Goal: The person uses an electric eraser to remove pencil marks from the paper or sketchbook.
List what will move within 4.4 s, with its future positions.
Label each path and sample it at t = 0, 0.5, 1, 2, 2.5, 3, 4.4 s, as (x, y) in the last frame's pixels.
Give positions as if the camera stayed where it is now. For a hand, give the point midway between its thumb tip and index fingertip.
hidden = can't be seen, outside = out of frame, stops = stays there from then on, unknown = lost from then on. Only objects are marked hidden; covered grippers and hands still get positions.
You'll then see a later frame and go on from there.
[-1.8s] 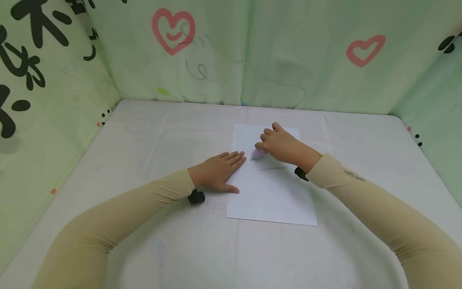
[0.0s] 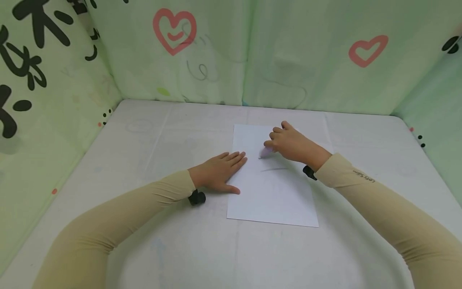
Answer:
right hand: (277, 150) (277, 151) (279, 150) (281, 149) (283, 149) (284, 149) (286, 150)

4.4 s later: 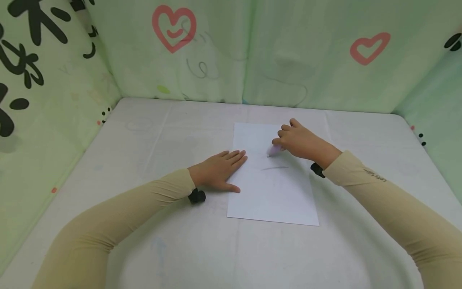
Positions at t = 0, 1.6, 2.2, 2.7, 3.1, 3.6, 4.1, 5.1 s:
light purple electric eraser: (276, 149) (280, 146) (282, 146) (286, 148) (300, 147) (303, 148) (302, 161) (300, 161)
right hand: (287, 148) (289, 146) (292, 145) (296, 146) (309, 147) (312, 148) (314, 158) (311, 160)

